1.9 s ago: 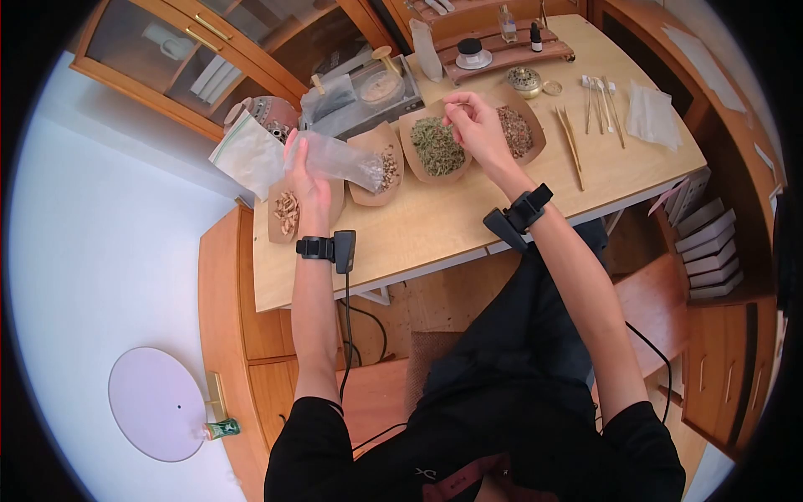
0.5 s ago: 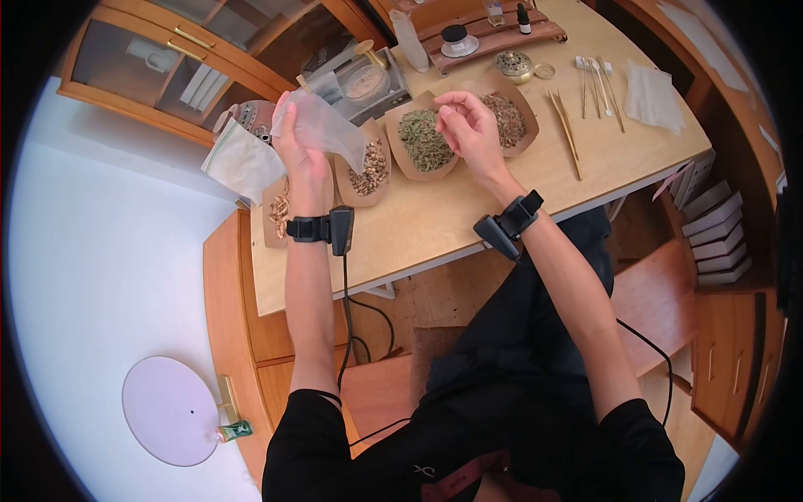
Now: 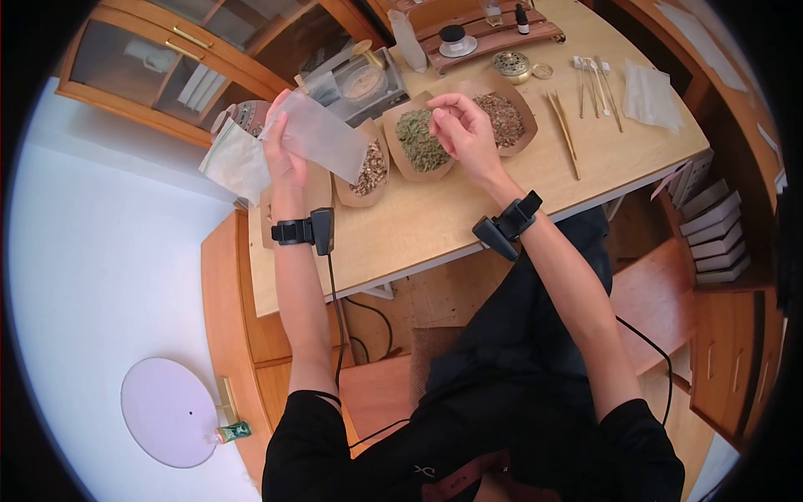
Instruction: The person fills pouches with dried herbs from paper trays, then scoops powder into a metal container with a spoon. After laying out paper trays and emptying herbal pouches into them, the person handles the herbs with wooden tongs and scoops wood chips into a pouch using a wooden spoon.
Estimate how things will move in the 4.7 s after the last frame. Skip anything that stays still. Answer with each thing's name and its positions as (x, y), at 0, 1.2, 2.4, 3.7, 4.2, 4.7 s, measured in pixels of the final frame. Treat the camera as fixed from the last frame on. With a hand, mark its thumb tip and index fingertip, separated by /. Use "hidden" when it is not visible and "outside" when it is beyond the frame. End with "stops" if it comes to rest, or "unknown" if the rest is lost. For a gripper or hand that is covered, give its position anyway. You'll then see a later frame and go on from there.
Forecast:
small translucent pouch: (320, 136) (307, 136) (305, 135) (312, 137) (304, 142) (296, 134)
left hand: (282, 114)/(283, 94) (266, 131)/(275, 77) (259, 125)/(263, 112) (257, 117)/(268, 113) (269, 116)/(272, 115) (263, 117)/(263, 117)
right hand: (437, 112)/(429, 107) (351, 146)/(349, 125) (359, 146)/(370, 139) (363, 149)/(373, 142) (307, 118)/(319, 103) (293, 83)/(303, 81)

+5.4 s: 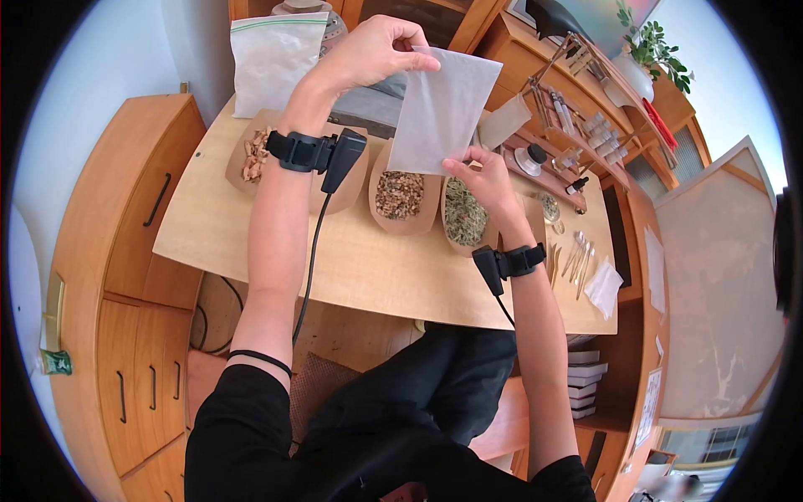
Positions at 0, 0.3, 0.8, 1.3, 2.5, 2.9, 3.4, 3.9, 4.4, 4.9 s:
small translucent pouch: (442, 112) (440, 123) (452, 124) (447, 124) (626, 202) (623, 282) (614, 292) (607, 289) stops
left hand: (439, 66)/(418, 66) (453, 84)/(425, 80) (456, 84)/(433, 83) (454, 86)/(437, 85) (450, 70)/(444, 67) (458, 84)/(451, 82) (437, 104)/(427, 102) (391, 91)/(386, 89) (388, 67)/(386, 49) (376, 61)/(381, 54)
right hand: (446, 162)/(448, 163) (448, 166)/(451, 166) (447, 168)/(456, 169) (449, 169)/(454, 167) (659, 216)/(654, 209) (625, 301)/(630, 294) (617, 324)/(619, 304) (591, 292)/(594, 278) (594, 292)/(598, 280) (598, 291)/(604, 279)

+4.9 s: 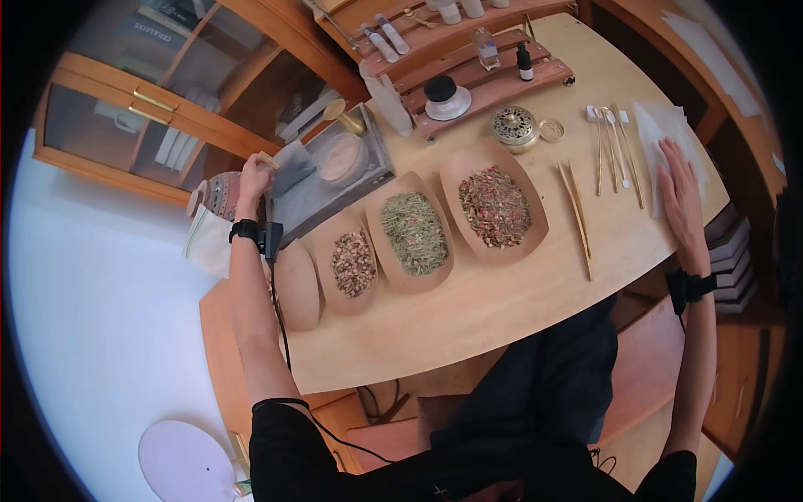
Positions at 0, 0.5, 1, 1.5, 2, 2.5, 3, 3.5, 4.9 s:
wide translucent pouch for dark herb sticks: (290, 166) (264, 151) (283, 203) (295, 231) (308, 220) (262, 223) (252, 224) (251, 226) (262, 211)
wooden clip: (267, 161) (236, 156) (240, 201) (261, 226) (275, 219) (283, 65) (306, 17) (290, 18) (279, 17)
left hand: (270, 170)/(270, 158) (236, 166)/(231, 158) (238, 215)/(241, 210) (259, 226)/(259, 223) (264, 223)/(262, 221) (230, 229)/(225, 227) (218, 231)/(214, 230) (216, 232)/(212, 230) (208, 227)/(215, 222)
right hand: (664, 169)/(662, 144) (672, 171)/(674, 144) (643, 156)/(643, 114) (273, 220)/(258, 210) (297, 209)/(305, 190) (292, 79)/(316, 96) (304, 26)/(312, 39) (296, 23)/(307, 31) (283, 196)/(292, 194)

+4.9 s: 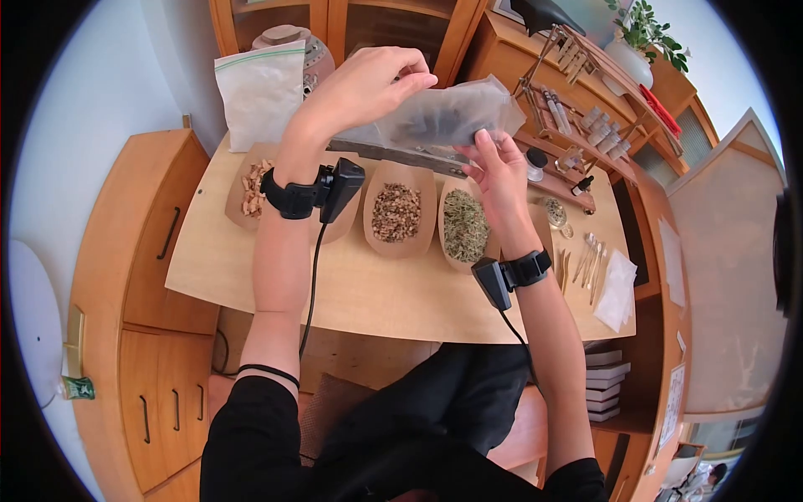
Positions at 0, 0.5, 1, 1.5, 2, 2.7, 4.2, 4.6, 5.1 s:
wide translucent pouch for dark herb sticks: (442, 118) (446, 132) (441, 130) (436, 135) (356, 163) (348, 185) (343, 175) (323, 162) (319, 164)
left hand: (430, 81)/(417, 81) (428, 108)/(418, 107) (437, 96)/(425, 93) (444, 92)/(435, 92) (340, 117)/(333, 118) (334, 169)/(326, 155) (339, 171)/(335, 149) (316, 143)/(312, 141) (315, 149)/(309, 148)
right hand: (481, 133)/(476, 135) (486, 149)/(481, 151) (480, 154)/(473, 157) (471, 154)/(458, 156) (374, 181)/(373, 185) (362, 179)/(372, 202) (510, 209)/(495, 205) (539, 221)/(528, 212) (538, 222)/(527, 216)

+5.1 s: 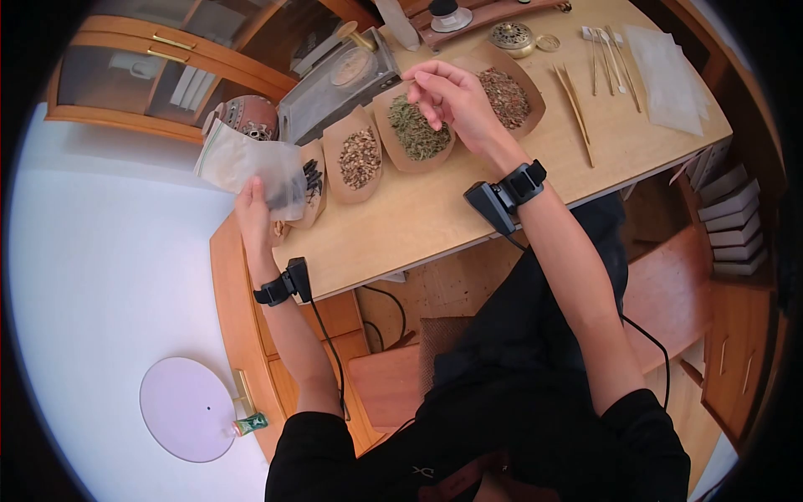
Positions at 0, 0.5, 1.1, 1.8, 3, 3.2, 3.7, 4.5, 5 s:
wide translucent pouch for dark herb sticks: (274, 179) (277, 178) (263, 166) (258, 160) (269, 141) (272, 145) (266, 159) (265, 168) (258, 159)
left hand: (256, 178)/(263, 175) (256, 175)/(264, 171) (240, 168)/(248, 161) (237, 162)/(245, 155) (244, 145)/(253, 141) (247, 146)/(257, 141) (242, 160)/(251, 157) (239, 174)/(249, 167) (252, 178)/(259, 169)

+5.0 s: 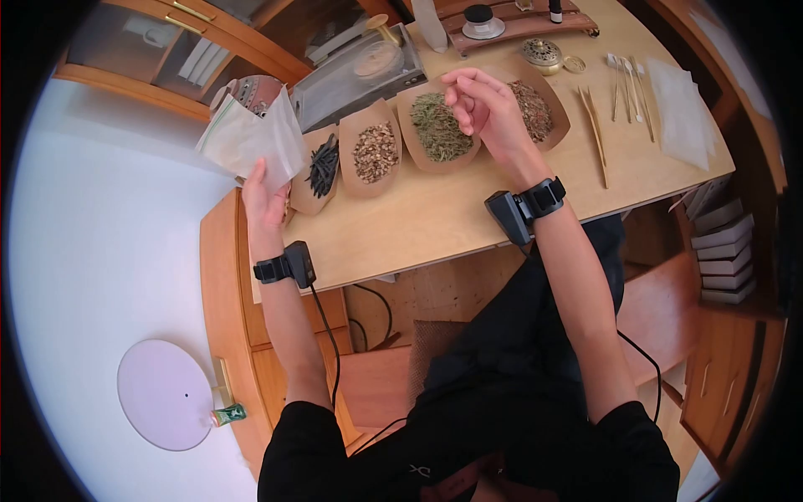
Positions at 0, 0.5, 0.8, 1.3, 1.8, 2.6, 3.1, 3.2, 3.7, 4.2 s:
wide translucent pouch for dark herb sticks: (270, 141) (275, 148) (279, 151) (358, 105) (359, 108) (332, 117) (332, 124) (332, 125) (331, 130) (326, 128)
left hand: (261, 159)/(269, 151) (273, 164)/(285, 156) (267, 168)/(278, 158) (320, 115)/(340, 104) (334, 122)/(357, 109) (294, 160)/(325, 94) (274, 162)/(317, 96) (273, 163)/(321, 96) (270, 159)/(319, 98) (271, 153)/(314, 107)
right hand: (464, 78)/(445, 81) (464, 79)/(444, 82) (422, 108)/(408, 115) (388, 124)/(370, 104) (368, 115)/(363, 84) (357, 123)/(380, 103) (359, 146)/(365, 121) (359, 148)/(361, 125) (358, 159)/(349, 148) (340, 168)/(345, 129)

